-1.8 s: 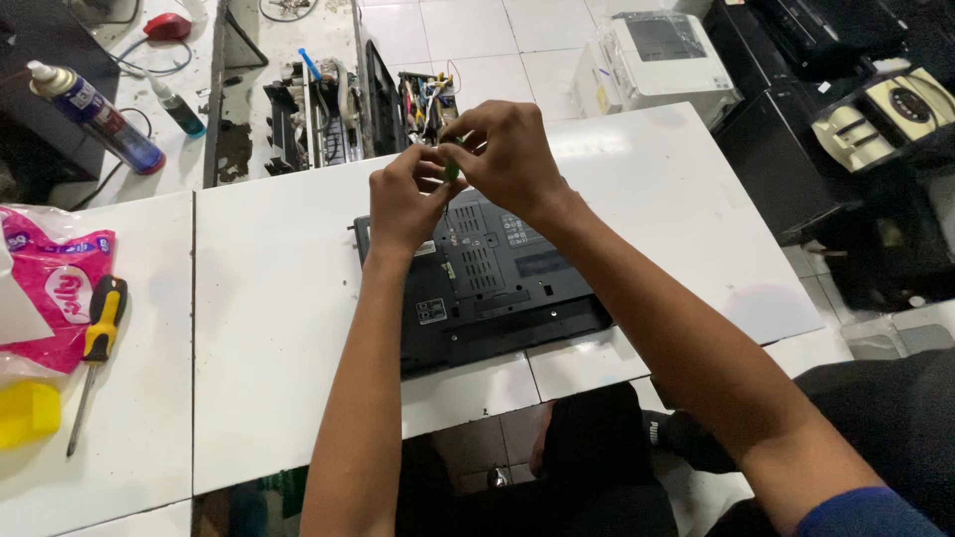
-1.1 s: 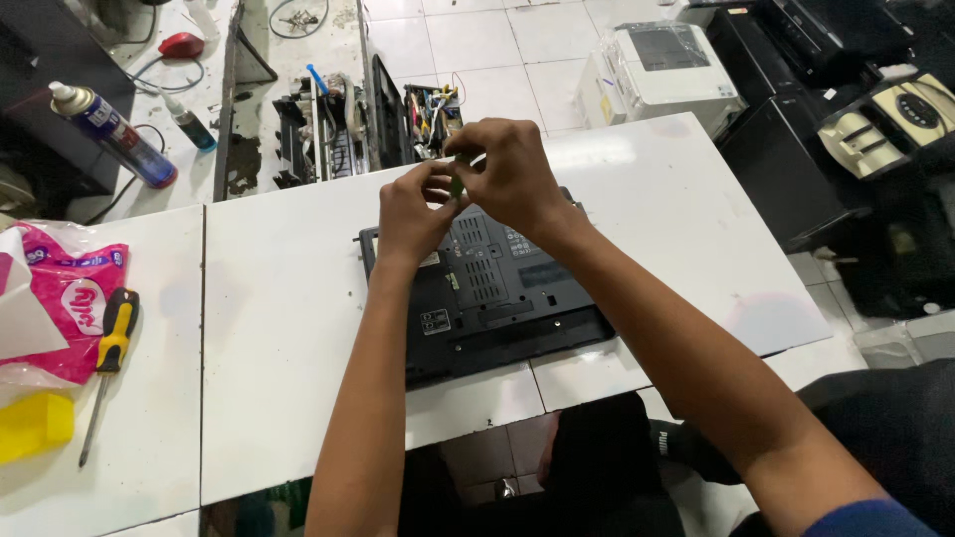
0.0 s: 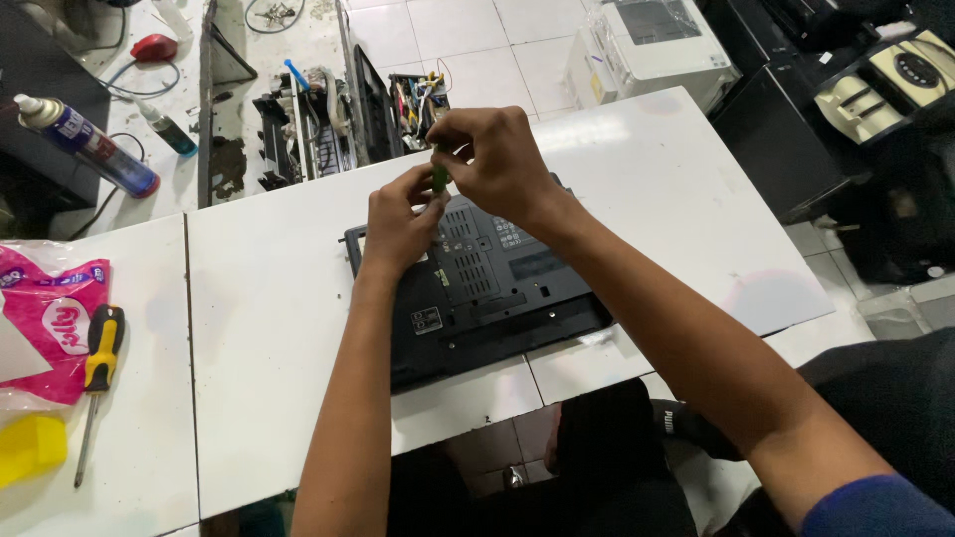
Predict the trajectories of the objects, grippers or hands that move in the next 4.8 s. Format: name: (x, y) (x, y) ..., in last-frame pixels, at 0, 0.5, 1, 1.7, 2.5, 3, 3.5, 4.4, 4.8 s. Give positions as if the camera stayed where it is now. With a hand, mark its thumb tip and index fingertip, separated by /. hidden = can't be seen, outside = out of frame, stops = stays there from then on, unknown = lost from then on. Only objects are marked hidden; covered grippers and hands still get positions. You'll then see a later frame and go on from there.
left hand: (446, 192)/(446, 166) (441, 191)/(441, 170) (449, 188)/(448, 177) (458, 194)/(433, 185) (433, 194)/(439, 168) (448, 188)/(440, 169) (450, 189)/(445, 165) (457, 193)/(434, 182) (447, 194)/(446, 177)

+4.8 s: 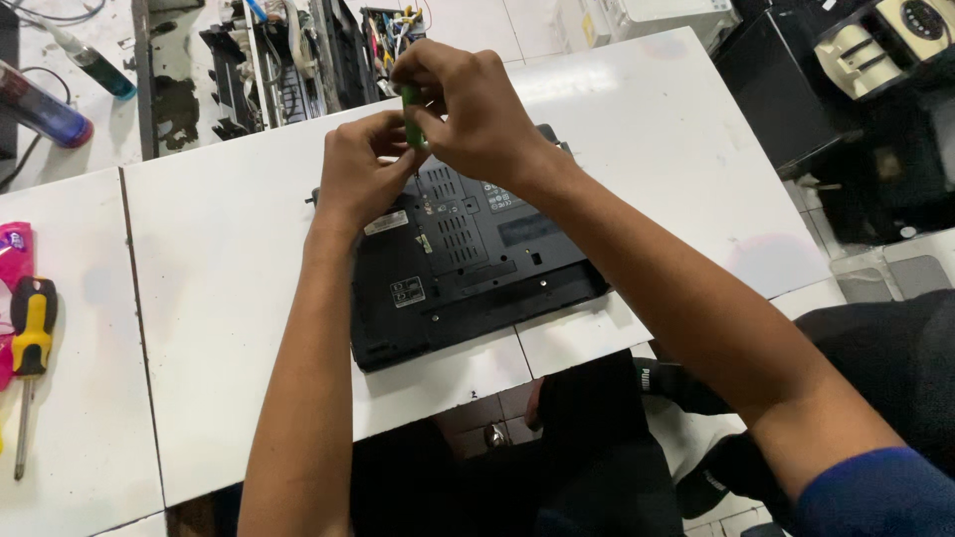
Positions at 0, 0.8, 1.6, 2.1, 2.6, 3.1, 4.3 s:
left hand: (427, 148)/(426, 127) (439, 161)/(421, 140) (426, 141)/(406, 135) (450, 140)/(443, 108) (433, 139)/(405, 133) (424, 138)/(430, 121) (403, 171)/(418, 149)
right hand: (405, 108)/(396, 82) (407, 101)/(405, 81) (386, 105)/(388, 83) (417, 87)/(408, 90) (393, 103)/(399, 90) (401, 106)/(388, 89) (412, 102)/(401, 79)

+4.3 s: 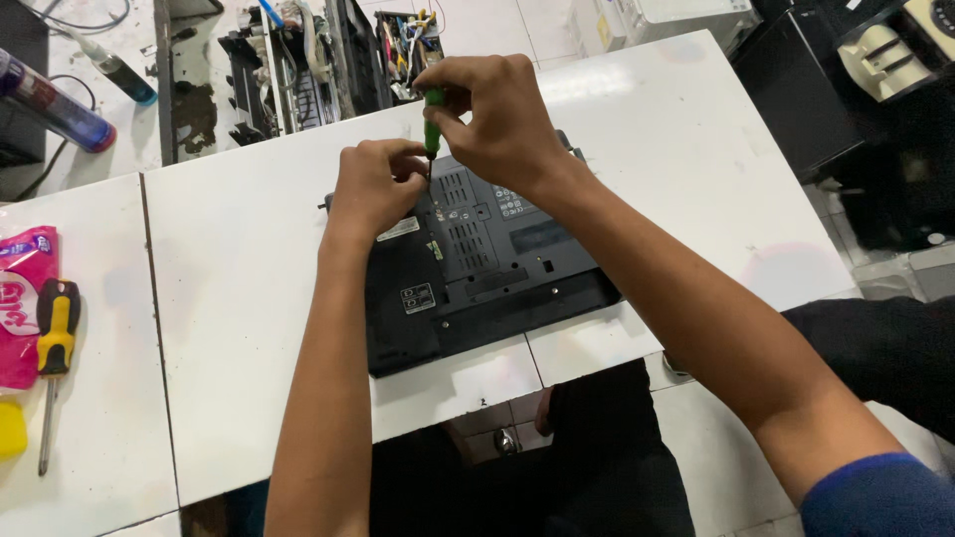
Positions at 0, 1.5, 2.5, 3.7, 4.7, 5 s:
small green-handled screwdriver: (431, 142) (438, 178) (440, 176) (432, 162) stops
left hand: (415, 176)/(430, 154) (440, 195)/(441, 169) (441, 187)/(443, 153) (447, 171)/(447, 135) (446, 157)/(435, 153) (460, 158)/(445, 146)
right hand: (425, 110)/(413, 87) (432, 151)/(417, 131) (434, 149)/(416, 129) (425, 139)/(416, 119) (426, 150)/(423, 129) (430, 147)/(418, 126)

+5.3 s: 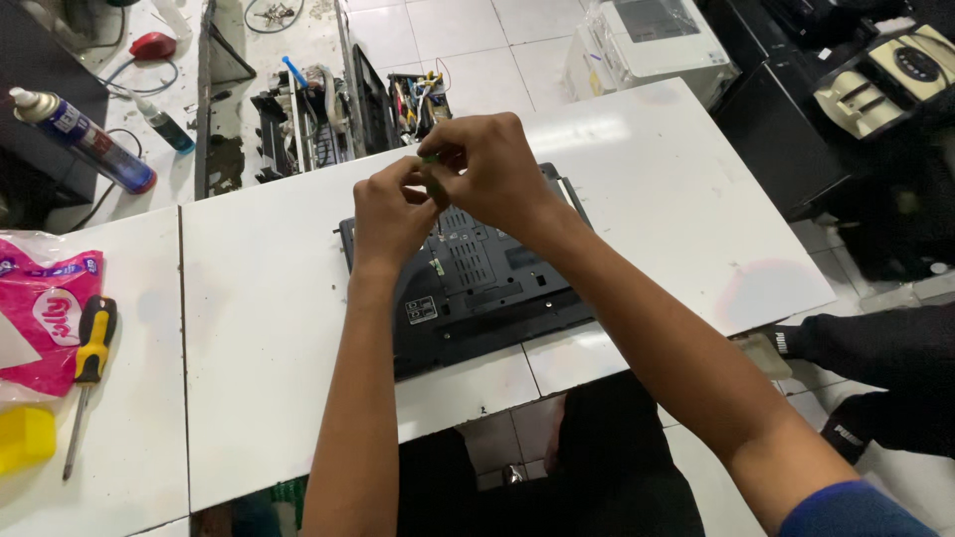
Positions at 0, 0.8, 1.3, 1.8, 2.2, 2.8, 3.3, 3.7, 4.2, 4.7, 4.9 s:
left hand: (461, 176)/(443, 178) (455, 185)/(444, 168) (457, 189)/(449, 167) (448, 195)/(441, 170) (446, 195)/(442, 178) (461, 196)/(445, 181) (461, 197)/(442, 182) (458, 198)/(441, 183) (454, 192)/(441, 184) (455, 196)/(437, 189) (451, 204)/(439, 175)

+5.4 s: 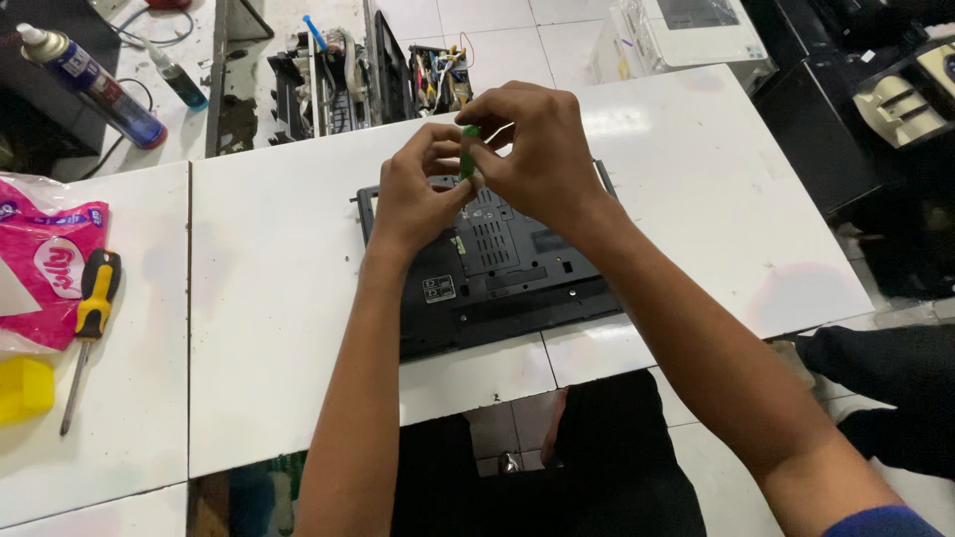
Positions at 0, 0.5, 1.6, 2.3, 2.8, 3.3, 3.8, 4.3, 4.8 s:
left hand: (483, 174)/(467, 144) (480, 170)/(467, 159) (491, 170)/(466, 151) (493, 171)/(480, 148) (489, 175)/(472, 152) (491, 173)/(474, 152) (490, 180)/(463, 162) stops

